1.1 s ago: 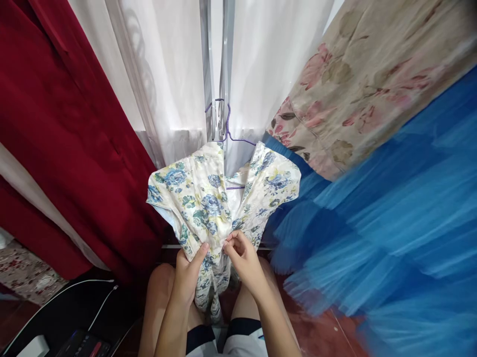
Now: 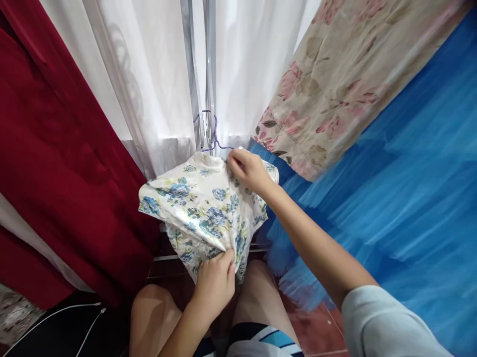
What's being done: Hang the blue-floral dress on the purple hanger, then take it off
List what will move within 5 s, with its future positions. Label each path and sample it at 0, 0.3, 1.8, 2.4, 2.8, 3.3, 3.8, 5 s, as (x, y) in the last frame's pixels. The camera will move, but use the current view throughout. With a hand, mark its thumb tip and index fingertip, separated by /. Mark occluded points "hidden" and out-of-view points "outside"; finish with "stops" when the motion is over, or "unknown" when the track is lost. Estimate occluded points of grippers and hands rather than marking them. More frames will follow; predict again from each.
white dress with blue floral print: (212, 213) (218, 218) (247, 241) (233, 269) (209, 232) (214, 208) (224, 220) (223, 224)
left hand: (230, 267)/(232, 272) (218, 214)/(219, 202) (240, 210)/(243, 212) (203, 264)/(196, 268) (156, 195)/(158, 189) (153, 168)/(155, 173) (173, 189)/(178, 184) (161, 185)/(170, 186)
right hand: (231, 163)/(235, 172) (231, 173)/(232, 180) (232, 249)/(232, 238) (250, 224)/(250, 230) (246, 180)/(253, 152) (256, 178)/(262, 182) (260, 174)/(259, 176) (263, 182)/(269, 162)

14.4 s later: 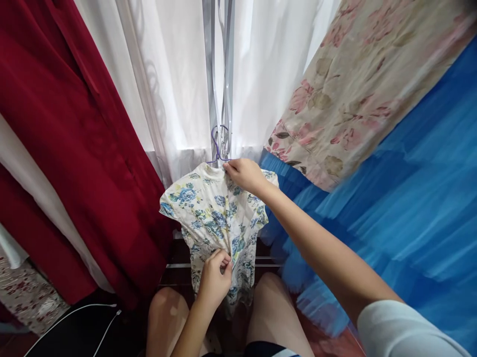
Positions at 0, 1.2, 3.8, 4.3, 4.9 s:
white dress with blue floral print: (220, 223) (232, 230) (228, 239) (175, 277) (228, 224)
purple wire hanger: (218, 162) (218, 162) hidden (212, 206) (264, 166)
left hand: (230, 262)/(231, 268) (187, 202)/(188, 205) unknown
right hand: (224, 165)/(231, 178) (240, 247)/(245, 254) (256, 207)/(235, 184) (248, 226)/(248, 196) (293, 192)/(300, 179)

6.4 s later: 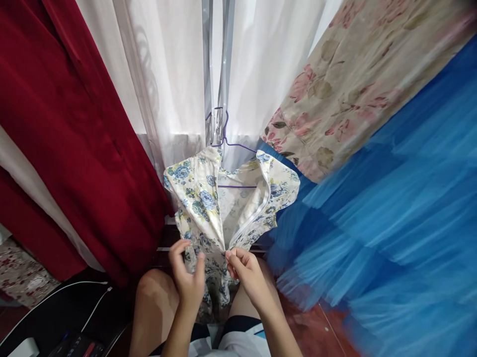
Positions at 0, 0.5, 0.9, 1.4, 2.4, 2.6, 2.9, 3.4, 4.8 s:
white dress with blue floral print: (222, 218) (225, 205) (218, 208) (224, 212) (242, 213) (248, 204) (243, 205) (257, 227) (227, 235)
left hand: (202, 253)/(192, 244) (224, 252)/(222, 248) (226, 259)/(226, 266) (214, 214)/(216, 202) (186, 190)/(185, 194) (197, 198)/(198, 200) (206, 205)/(206, 209) (247, 212)/(249, 216) (161, 210)/(171, 210)
right hand: (225, 250)/(231, 268) (222, 249)/(226, 261) (235, 188)/(234, 198) (231, 165)/(232, 175) (258, 202)/(260, 208) (266, 210)/(269, 216) (257, 223)/(259, 227) (229, 245)/(225, 242) (260, 191)/(260, 199)

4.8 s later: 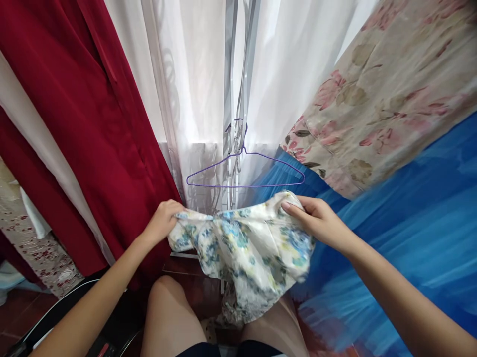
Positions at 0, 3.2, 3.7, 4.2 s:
white dress with blue floral print: (244, 253) hidden (212, 242) (221, 238)
purple wire hanger: (244, 169) hidden hidden (233, 176)

